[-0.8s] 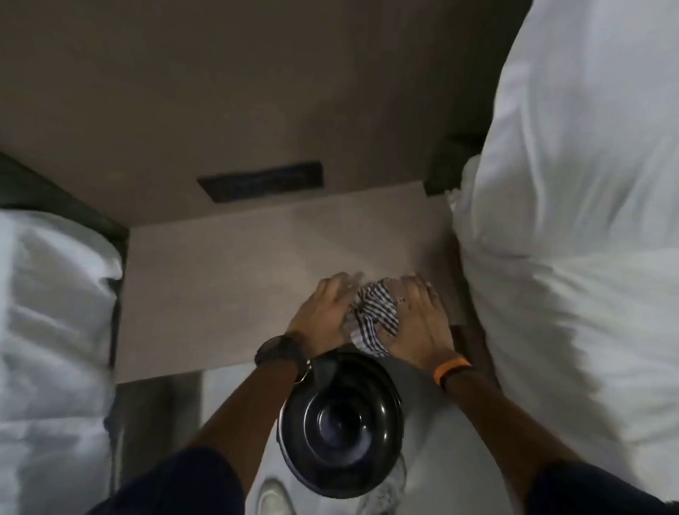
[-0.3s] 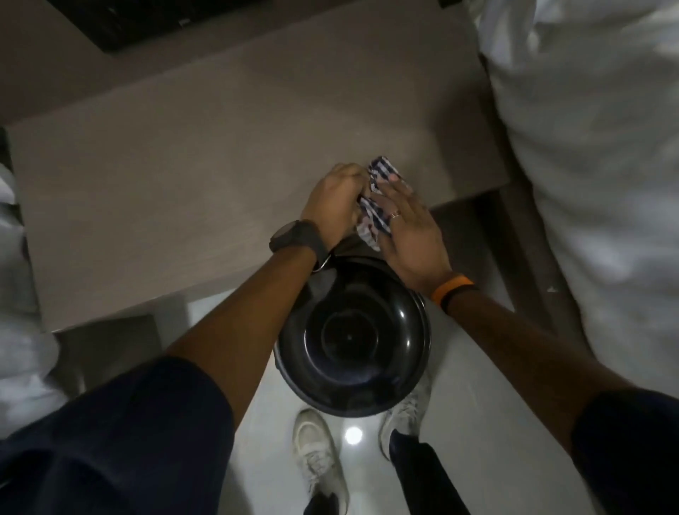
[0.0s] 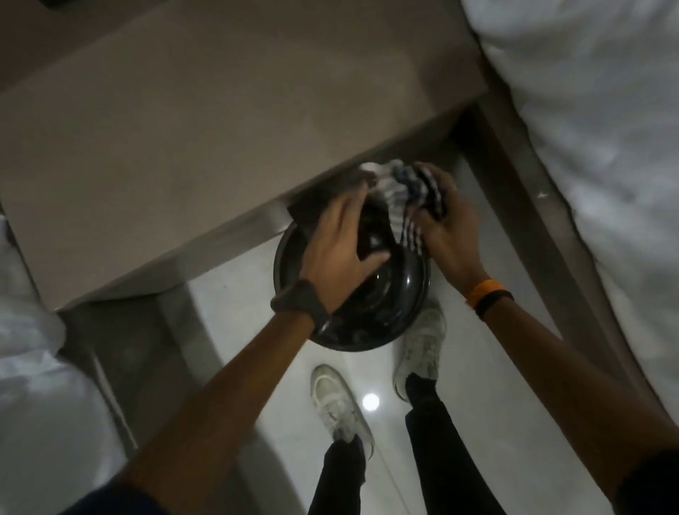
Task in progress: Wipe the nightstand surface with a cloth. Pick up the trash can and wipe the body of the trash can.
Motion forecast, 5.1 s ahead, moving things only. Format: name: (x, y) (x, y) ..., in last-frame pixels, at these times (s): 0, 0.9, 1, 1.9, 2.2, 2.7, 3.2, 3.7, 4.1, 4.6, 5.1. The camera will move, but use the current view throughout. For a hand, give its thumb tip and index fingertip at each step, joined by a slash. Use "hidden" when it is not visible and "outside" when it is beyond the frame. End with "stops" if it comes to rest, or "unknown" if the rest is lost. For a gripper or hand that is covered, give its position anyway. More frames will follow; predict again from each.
black and white checkered cloth: (407, 200) (391, 278) (400, 270) (375, 291) (363, 294) (390, 296) (350, 306) (360, 301) (376, 306) (403, 295) (414, 295)
gray pedal trash can with black lid: (351, 278) (347, 277) (340, 276) (323, 317) (329, 323) (346, 329) (355, 327) (340, 333) (341, 322) (351, 310) (359, 303)
left hand: (390, 259)/(365, 194) (381, 323)/(327, 256) (381, 325)/(330, 259) (323, 353)/(259, 310) (333, 373)/(282, 319) (347, 402)/(317, 344) (363, 357)/(324, 320) (297, 312)/(281, 298) (313, 319)/(288, 306) (362, 317)/(330, 268) (398, 333)/(363, 279)
right hand: (415, 208)/(418, 175) (400, 278)/(407, 260) (408, 270)/(415, 258) (371, 289)/(368, 268) (372, 280)/(364, 267) (377, 273)/(373, 274) (347, 299)/(340, 288) (346, 282)/(342, 277) (389, 296)/(384, 284) (416, 285)/(412, 271) (427, 290)/(423, 272)

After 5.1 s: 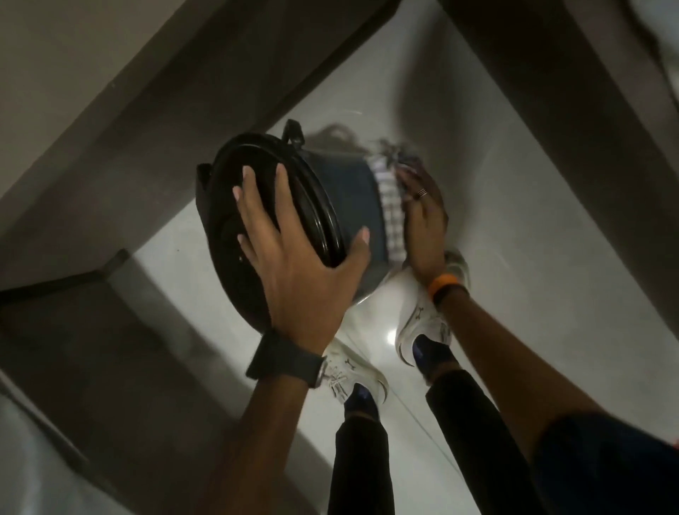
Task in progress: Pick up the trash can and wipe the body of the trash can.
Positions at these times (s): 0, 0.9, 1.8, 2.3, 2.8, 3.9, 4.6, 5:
black and white checkered cloth: (392, 202) (358, 178) (377, 137) (383, 162) (435, 162) (389, 218) (396, 277) (376, 228)
gray pedal trash can with black lid: (313, 225) (304, 175) (310, 178) (318, 199) (343, 172) (357, 262) (365, 271) (346, 245)
left hand: (365, 251)/(296, 181) (360, 230)/(280, 126) (301, 242)/(224, 155) (302, 165)/(223, 113) (383, 279)/(373, 162) (326, 269)/(291, 195) (308, 255)/(295, 213) (280, 190)/(294, 156)
right hand: (407, 191)/(398, 166) (355, 222)/(344, 180) (370, 148)/(365, 117) (387, 161)/(378, 130) (438, 138)/(430, 126) (392, 200)/(379, 185) (399, 311)/(395, 273) (375, 249)/(371, 211)

